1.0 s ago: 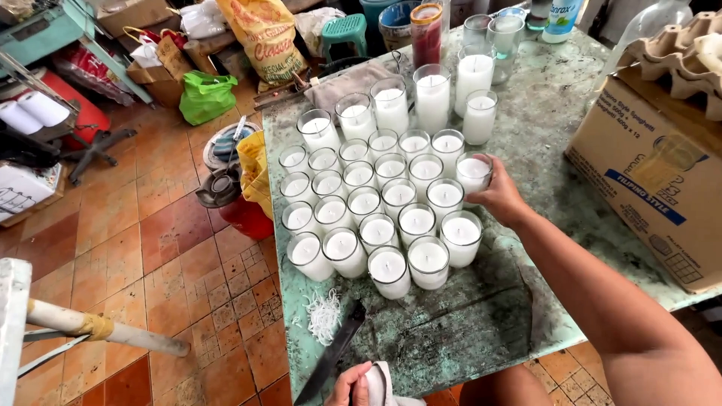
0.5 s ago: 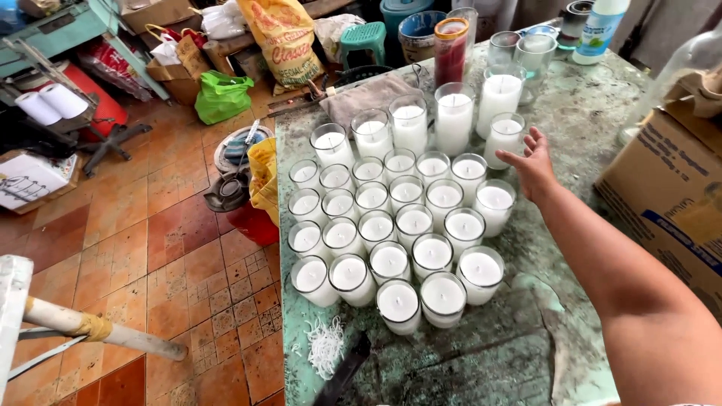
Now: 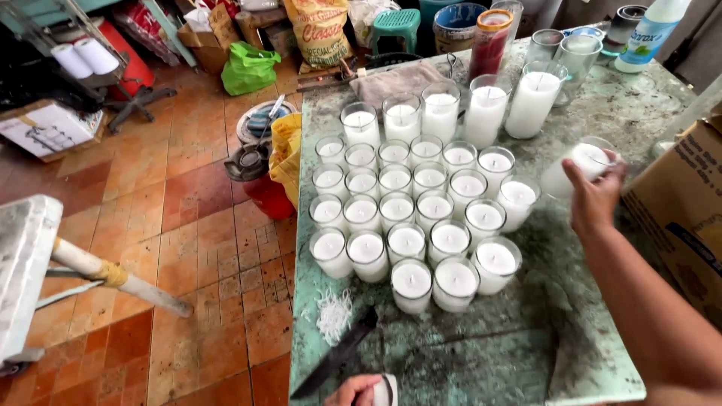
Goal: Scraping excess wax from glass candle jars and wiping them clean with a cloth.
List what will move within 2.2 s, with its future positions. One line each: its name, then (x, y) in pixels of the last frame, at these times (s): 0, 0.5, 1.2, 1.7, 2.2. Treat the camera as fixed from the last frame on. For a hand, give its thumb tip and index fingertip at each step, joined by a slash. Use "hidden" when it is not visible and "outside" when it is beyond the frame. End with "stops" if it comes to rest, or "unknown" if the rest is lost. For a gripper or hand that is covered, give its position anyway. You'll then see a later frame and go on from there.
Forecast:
white candle in glass jar: (576, 168) outside (419, 375) (422, 361) (414, 367)
pale gray wiping cloth: (385, 391) outside (439, 391) stops
black-handled knife: (336, 353) (336, 353) (347, 333) (313, 330) outside
left hand: (370, 387)/(380, 375) (399, 361)/(407, 346) (337, 370)/(324, 356) (318, 367)/(316, 363) (289, 398)/(301, 392)
right hand: (568, 159)/(603, 153) outside/(577, 404) (395, 390)/(428, 327) (404, 385)/(438, 331) (387, 391)/(426, 325)

